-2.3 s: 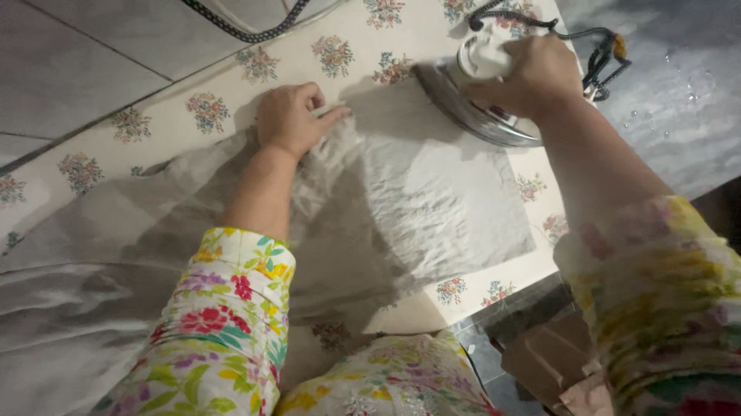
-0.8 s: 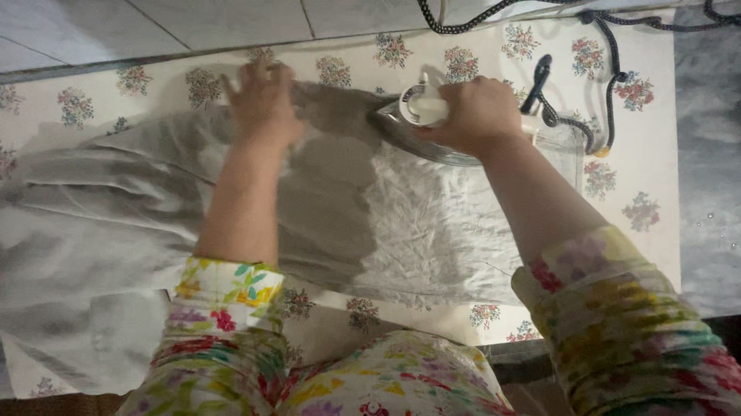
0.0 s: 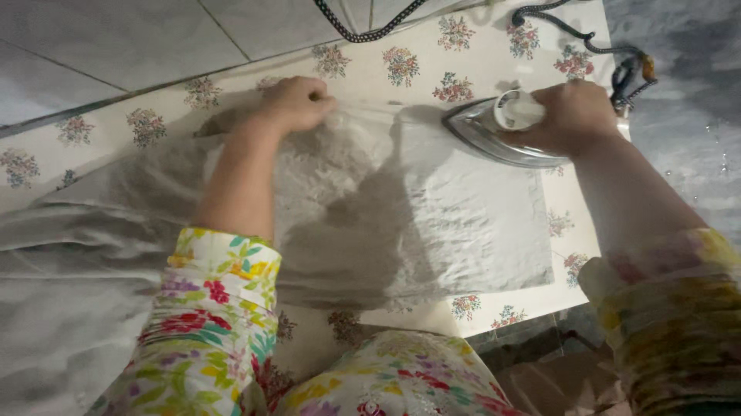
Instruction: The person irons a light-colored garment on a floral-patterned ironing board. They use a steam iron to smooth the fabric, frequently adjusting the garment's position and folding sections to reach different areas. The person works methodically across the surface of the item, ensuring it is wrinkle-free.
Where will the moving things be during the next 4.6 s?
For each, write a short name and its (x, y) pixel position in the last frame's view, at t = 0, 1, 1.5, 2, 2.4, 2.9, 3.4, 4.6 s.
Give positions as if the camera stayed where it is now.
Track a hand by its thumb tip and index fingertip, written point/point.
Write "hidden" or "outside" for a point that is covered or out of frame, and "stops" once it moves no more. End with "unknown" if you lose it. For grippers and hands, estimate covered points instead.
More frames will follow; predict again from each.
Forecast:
white and steel corded iron: (527, 127) (397, 128) (442, 127) (516, 181) (494, 168) (494, 193) (494, 204) (490, 241)
light grey garment: (295, 208) (291, 224) (265, 213) (282, 210) (290, 195) (297, 190) (300, 187) (303, 197)
left hand: (337, 111)/(323, 104) (305, 102)/(293, 96) (348, 153)/(344, 133) (376, 190)/(369, 165) (418, 299)/(428, 275) (446, 289)/(452, 269) (470, 270)/(473, 250) (404, 230)/(399, 228)
right hand: (498, 139)/(527, 119) (353, 135)/(396, 116) (403, 133)/(439, 113) (479, 178)/(513, 168) (462, 165)/(489, 152) (459, 189)/(492, 188) (462, 202)/(498, 193) (456, 247)/(487, 234)

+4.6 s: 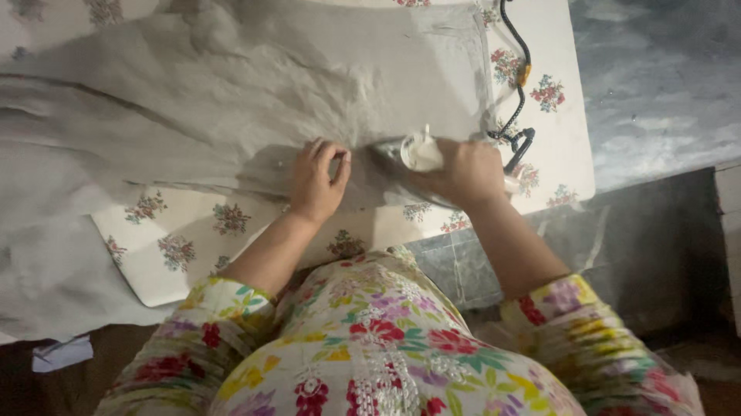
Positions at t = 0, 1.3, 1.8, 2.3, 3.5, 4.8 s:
white and steel corded iron: (441, 170) (427, 121) (430, 160) (408, 195) (427, 216) (360, 213)
light grey garment: (226, 110) (255, 120) (252, 128) (266, 116) (260, 135) (325, 154)
left hand: (349, 156)/(344, 153) (332, 201)/(309, 176) (329, 213)/(342, 198) (322, 202)/(324, 202) (201, 152)/(226, 145) (279, 228)/(261, 225)
right hand: (405, 176)/(439, 163) (398, 100)/(421, 55) (398, 153)/(413, 115) (380, 205)/(379, 163) (399, 220)/(400, 189) (330, 224)/(330, 190)

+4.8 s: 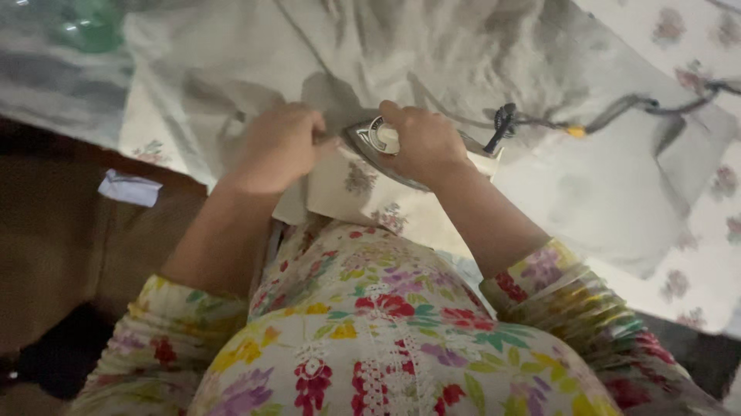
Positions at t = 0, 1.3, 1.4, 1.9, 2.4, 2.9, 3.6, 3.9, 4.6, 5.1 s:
white and steel corded iron: (415, 150) (439, 169) (411, 166) (386, 169) (455, 151) (568, 118) (548, 103) (512, 142) (539, 47) (516, 101)
light grey garment: (394, 81) (366, 80) (370, 80) (379, 95) (349, 61) (339, 58) (336, 48) (332, 45) (330, 56) (327, 58)
left hand: (328, 147)/(310, 142) (292, 140)/(296, 134) (291, 142)/(293, 136) (298, 138)/(302, 135) (356, 112)/(361, 111) (447, 153)/(472, 120) (442, 125)/(448, 83) (407, 138)/(415, 103) (403, 151)/(420, 116) (408, 156)/(417, 117)
right hand: (381, 155)/(390, 119) (392, 167)/(412, 142) (366, 164)/(384, 134) (341, 167)/(369, 138) (407, 144)/(433, 126) (542, 77)/(578, 75) (522, 63)/(552, 59) (469, 126)/(499, 105) (512, 4)/outside (481, 66)/(518, 60)

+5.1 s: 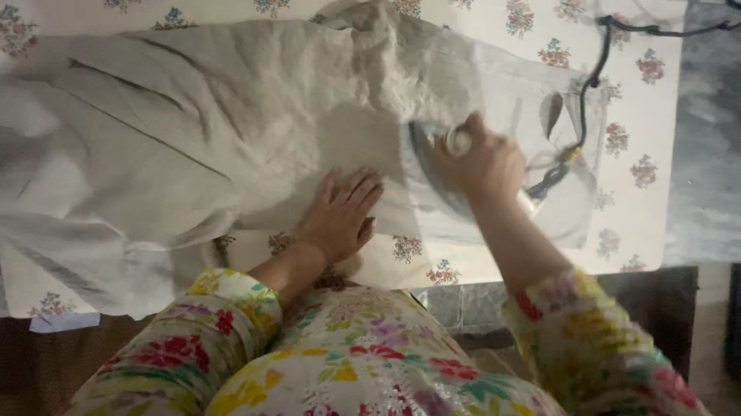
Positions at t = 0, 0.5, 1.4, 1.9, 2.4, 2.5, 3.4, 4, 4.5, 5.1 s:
white and steel corded iron: (467, 169) (469, 102) (474, 47) (440, 89) (452, 34) (453, 17) outside (449, 74) (468, 46) (458, 101)
light grey garment: (289, 139) (298, 132) (292, 117) (299, 119) (296, 95) (290, 87) (289, 71) (298, 73) (293, 69) (289, 67)
left hand: (374, 222)/(379, 184) (367, 226)/(379, 214) (379, 235)/(369, 210) (383, 214)/(373, 198) (378, 122)/(364, 67) (380, 119)/(366, 62) (377, 98)/(365, 37) (368, 93)/(356, 35) (368, 93)/(354, 32) (360, 89)/(345, 32)
right hand: (430, 141)/(463, 132) (440, 70)/(470, 57) outside (420, 42)/(460, 15) outside outside outside (423, 28)/(453, 15) (441, 4)/outside (426, 63)/(453, 55)

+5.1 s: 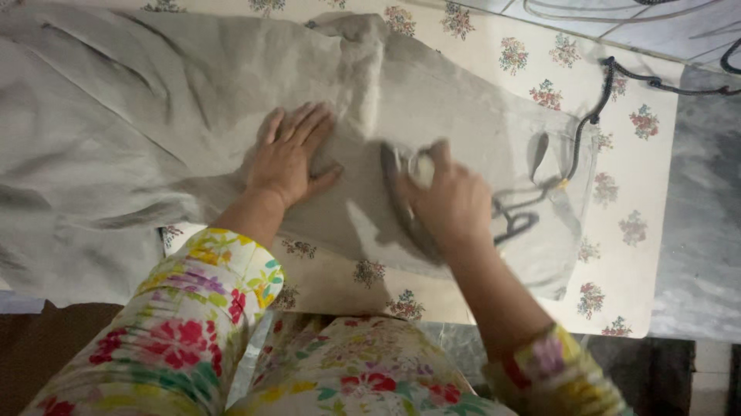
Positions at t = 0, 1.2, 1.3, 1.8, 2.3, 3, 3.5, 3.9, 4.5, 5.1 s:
white and steel corded iron: (434, 202) (495, 240) (521, 224) (515, 179) (521, 146) (589, 204) (572, 221) (583, 238) (583, 288) (521, 328)
light grey garment: (266, 144) (273, 150) (279, 157) (284, 160) (282, 156) (287, 162) (291, 163) (287, 165) (295, 169) (294, 179)
left hand: (339, 170)/(329, 114) (400, 173)/(398, 134) (413, 192)/(412, 143) (416, 200)/(412, 144) (412, 200)/(407, 151) (411, 203)/(406, 147) (411, 204)/(398, 148) (414, 211)/(420, 168) (407, 213)/(412, 172) (390, 194)/(394, 164)
right hand: (404, 164)/(434, 154) (466, 176)/(502, 174) (481, 148)/(530, 134) (471, 118)/(521, 102) (468, 79)/(521, 60) (573, 142)/(627, 141) (517, 146)/(565, 139) (566, 177)/(607, 181) (558, 228)/(598, 237) (458, 226)/(482, 216)

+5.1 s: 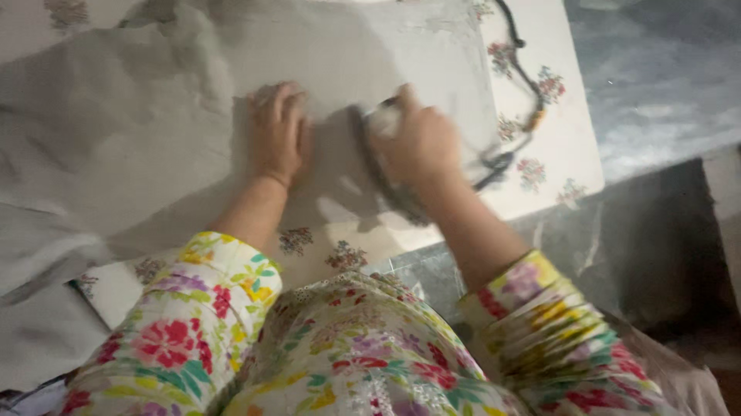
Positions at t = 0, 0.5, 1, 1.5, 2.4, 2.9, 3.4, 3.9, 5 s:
white and steel corded iron: (408, 159) (454, 172) (362, 83) (333, 19) (405, 35) stops
light grey garment: (208, 139) (183, 144) (172, 144) (223, 140) (267, 151) (267, 157) (261, 151) (237, 118) (223, 147)
left hand: (311, 122)/(303, 90) (311, 137)/(297, 105) (314, 149)/(293, 107) (201, 100)/(177, 70) (192, 137)/(176, 94) (164, 138)/(173, 118) (161, 134)/(142, 90) (103, 137)/(57, 101) (57, 204)/(10, 179)
right hand: (377, 122)/(402, 107) (417, 135)/(448, 122) (325, 59)/(355, 30) (285, 2)/outside (251, 92)/(253, 86) (280, 126)/(263, 112) (245, 30)/(230, 13) (236, 151)/(232, 142) (205, 349)/(176, 328)

